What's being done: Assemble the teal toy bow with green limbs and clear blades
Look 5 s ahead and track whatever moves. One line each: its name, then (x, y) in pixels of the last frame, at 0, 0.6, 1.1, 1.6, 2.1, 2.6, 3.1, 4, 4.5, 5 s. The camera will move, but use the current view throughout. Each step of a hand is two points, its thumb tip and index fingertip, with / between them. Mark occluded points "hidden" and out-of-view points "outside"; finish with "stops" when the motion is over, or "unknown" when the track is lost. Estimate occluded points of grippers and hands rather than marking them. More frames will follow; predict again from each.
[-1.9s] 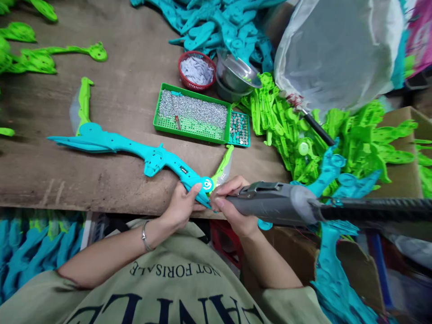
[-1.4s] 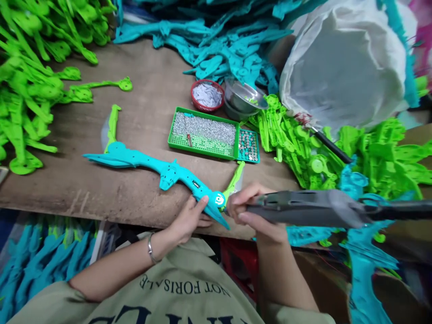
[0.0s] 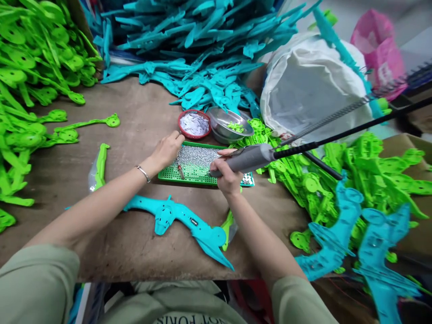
teal toy bow with green limbs: (165, 212) (165, 212) (155, 206) (159, 204) (163, 206) (167, 211) (167, 211) (169, 213) (170, 211) (161, 216)
gray electric screwdriver: (246, 159) (237, 157) (284, 205) (296, 219) (292, 218) (284, 218) (264, 219) (220, 213) (240, 194) (234, 184)
left hand: (177, 145)/(182, 144) (175, 142)/(183, 141) (194, 215)/(193, 218) (193, 218)/(188, 221) (193, 228)/(195, 220) (197, 237)/(196, 227) (194, 241)/(197, 225) (198, 240)/(201, 231) (197, 239)/(202, 227) (76, 201)/(53, 194)
right hand: (214, 158)/(218, 153) (209, 156)/(214, 155) (234, 196)/(236, 189) (235, 206)/(240, 199) (232, 207)/(235, 200) (225, 209)/(228, 200) (210, 212)/(214, 202) (179, 217)/(187, 211) (198, 198)/(203, 188) (195, 191)/(211, 173)

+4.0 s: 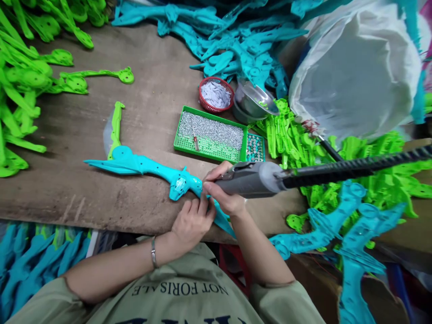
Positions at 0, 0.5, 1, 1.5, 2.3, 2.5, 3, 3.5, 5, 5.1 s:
teal toy bow with green limbs: (180, 182) (181, 180) (177, 181) (185, 185) (193, 189) (191, 192) (187, 200) (180, 198) (203, 181) (203, 182)
gray electric screwdriver: (248, 181) (277, 164) (263, 158) (257, 150) stops
left hand: (208, 208)/(211, 201) (206, 207)/(212, 198) (94, 154)/(70, 143) (111, 166)/(108, 165) (128, 191)/(129, 180) (128, 191)/(135, 190) (137, 211)/(138, 199) (131, 222)/(139, 200) (134, 178)/(136, 191) (135, 177)/(136, 190)
right hand: (202, 182)/(207, 179) (227, 165)/(231, 156) (219, 160)/(236, 145) (215, 194)/(223, 181) (147, 165)/(158, 176) (146, 174)/(159, 184) (143, 188)/(159, 202) (145, 184)/(161, 201) (138, 153)/(159, 166) (138, 152)/(159, 165)

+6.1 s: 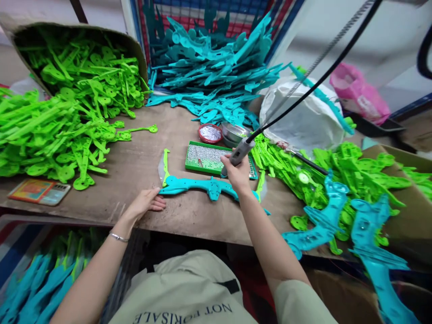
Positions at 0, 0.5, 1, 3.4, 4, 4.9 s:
teal toy bow with green limbs: (213, 187) (213, 183) (212, 181) (207, 187) (209, 189) (199, 198)
gray electric screwdriver: (238, 154) (232, 143) (225, 143) (162, 154) (244, 153) (246, 148)
left hand: (164, 187)/(162, 198) (164, 185)/(163, 199) (164, 184)/(163, 201) (164, 185)/(164, 198) (153, 193)/(145, 202) (186, 199)/(186, 192)
right hand: (221, 155)/(230, 149) (216, 143)/(221, 143) (212, 145)/(216, 146) (168, 167)/(171, 165) (227, 164)/(234, 150) (236, 220)/(230, 193)

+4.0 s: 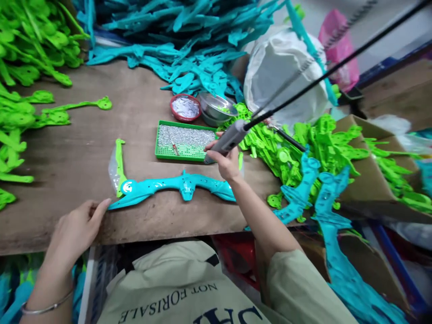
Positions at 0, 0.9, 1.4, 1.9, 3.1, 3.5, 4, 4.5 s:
teal toy bow with green limbs: (186, 184) (176, 193) (177, 194) (177, 197) (182, 193) (187, 191) stops
small white tab: hidden hidden hidden hidden (201, 119) (222, 163) (200, 188) (202, 192)
left hand: (114, 199)/(107, 210) (160, 197)/(160, 187) (159, 195)/(164, 188) (157, 198)/(163, 190) (186, 194)/(187, 180) (192, 201)/(190, 179) (187, 198)/(186, 177) (187, 198)/(187, 178)
right hand: (206, 152)/(214, 132) (218, 211)/(211, 183) (212, 123)/(205, 122) (187, 110)/(185, 112) (203, 120)/(198, 119) (221, 162)/(223, 161) (205, 185)/(203, 186) (206, 191)/(205, 193)

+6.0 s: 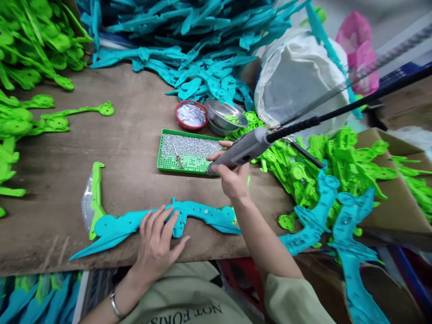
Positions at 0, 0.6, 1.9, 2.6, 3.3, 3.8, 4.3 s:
gray electric screwdriver: (242, 149) (228, 147) hidden (225, 147) (228, 168) (215, 180) (203, 191)
left hand: (183, 230)/(180, 212) (176, 229)/(175, 213) (173, 232)/(173, 216) stops
right hand: (210, 160)/(219, 144) (202, 144)/(208, 143) unknown

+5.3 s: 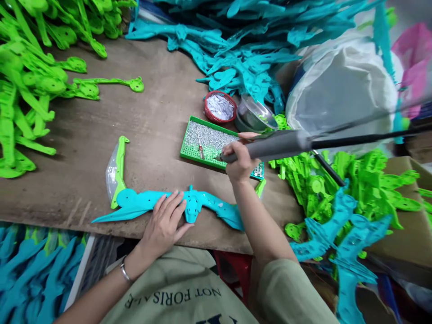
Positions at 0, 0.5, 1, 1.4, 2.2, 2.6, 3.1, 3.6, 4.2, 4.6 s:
gray electric screwdriver: (269, 147) (262, 225) (255, 205) (266, 146) (330, 208) (306, 221) (302, 224) (293, 187) (286, 157) (285, 153)
right hand: (237, 137)/(242, 136) (214, 218)/(220, 209) (212, 216)/(211, 204) (236, 138)/(242, 137) (267, 191)/(273, 187) (254, 202)/(261, 198) (254, 207)/(260, 203) unknown

